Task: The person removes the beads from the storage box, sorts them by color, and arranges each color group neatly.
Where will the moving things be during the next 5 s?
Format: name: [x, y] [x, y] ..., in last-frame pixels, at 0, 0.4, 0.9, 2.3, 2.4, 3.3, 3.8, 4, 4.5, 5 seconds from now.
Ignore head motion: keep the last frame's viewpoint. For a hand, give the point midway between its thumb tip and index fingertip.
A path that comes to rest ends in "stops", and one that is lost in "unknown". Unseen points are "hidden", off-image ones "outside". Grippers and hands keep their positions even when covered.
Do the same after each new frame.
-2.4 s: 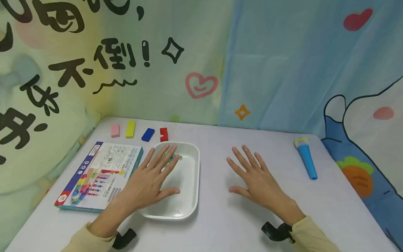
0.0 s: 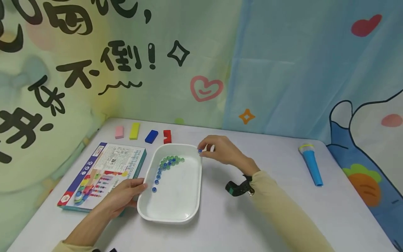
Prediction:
blue glass bead: [200, 150] [224, 158] stops
blue glass bead: hidden hidden hidden hidden hidden [166, 168] [171, 161] [191, 149] [230, 157] [226, 160]
right hand: [203, 154] [227, 159] [226, 160] [177, 156] [175, 161] [172, 172] [178, 161] [195, 151] [233, 156] [230, 160]

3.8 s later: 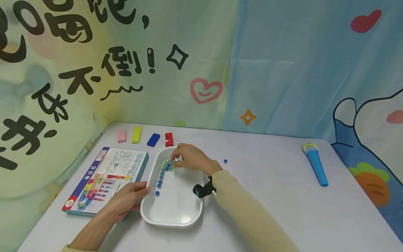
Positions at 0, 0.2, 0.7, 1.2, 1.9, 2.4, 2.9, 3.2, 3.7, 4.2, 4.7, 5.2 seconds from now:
blue glass bead: [173, 163] [192, 151] [232, 158] [229, 161] stops
blue glass bead: [157, 193] [157, 193] [157, 193] [157, 193] [157, 193] [157, 193] [157, 193] [157, 193] [157, 193] [157, 193] [157, 195] [190, 150]
right hand: [179, 163] [196, 153] [235, 157] [233, 161] [233, 161] [233, 161] [233, 162] [232, 160] [196, 150] [164, 192] [164, 193] [197, 153]

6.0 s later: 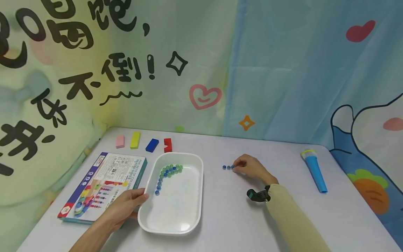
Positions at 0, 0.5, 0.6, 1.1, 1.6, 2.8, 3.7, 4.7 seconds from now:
blue glass bead: [159, 184] [159, 184] [159, 184] [159, 184] [159, 184] [160, 184] [186, 156] [236, 165]
right hand: [238, 166] [237, 167] [237, 167] [237, 167] [237, 166] [166, 184] [191, 157] [239, 165]

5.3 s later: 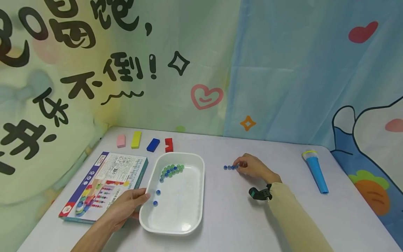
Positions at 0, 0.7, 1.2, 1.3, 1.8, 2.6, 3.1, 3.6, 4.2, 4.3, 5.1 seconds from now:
blue glass bead: [158, 193] [158, 193] [158, 193] [158, 193] [158, 193] [158, 193] [169, 172] [230, 155] [241, 167] stops
right hand: [240, 167] [239, 167] [237, 160] [231, 156] [175, 174] [166, 192] [178, 173] [234, 156] [245, 167] stops

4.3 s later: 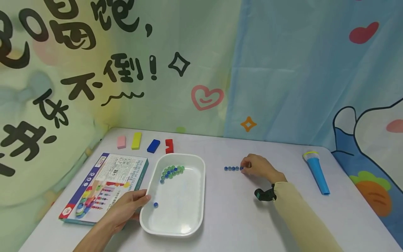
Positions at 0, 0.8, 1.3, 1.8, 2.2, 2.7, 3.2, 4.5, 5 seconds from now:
blue glass bead: [156, 205] [156, 205] [156, 205] [156, 205] [156, 205] [156, 203] [169, 182] [245, 168] [245, 168]
right hand: [246, 168] [246, 168] [218, 160] [169, 188] [164, 201] [164, 201] [178, 181] [250, 168] [250, 168]

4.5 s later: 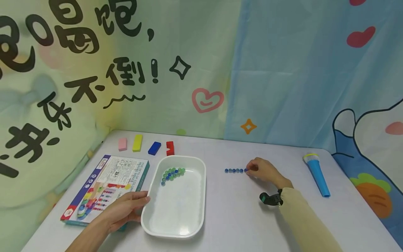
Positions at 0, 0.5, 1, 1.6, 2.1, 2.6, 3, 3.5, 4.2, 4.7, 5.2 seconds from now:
blue glass bead: [163, 183] [163, 183] [163, 183] [163, 183] [163, 183] [162, 187] [167, 172] [238, 153] [249, 166] stops
right hand: [251, 170] [250, 170] [238, 159] [177, 169] [169, 182] [169, 185] [175, 171] [242, 155] [253, 166] [252, 168] [253, 169]

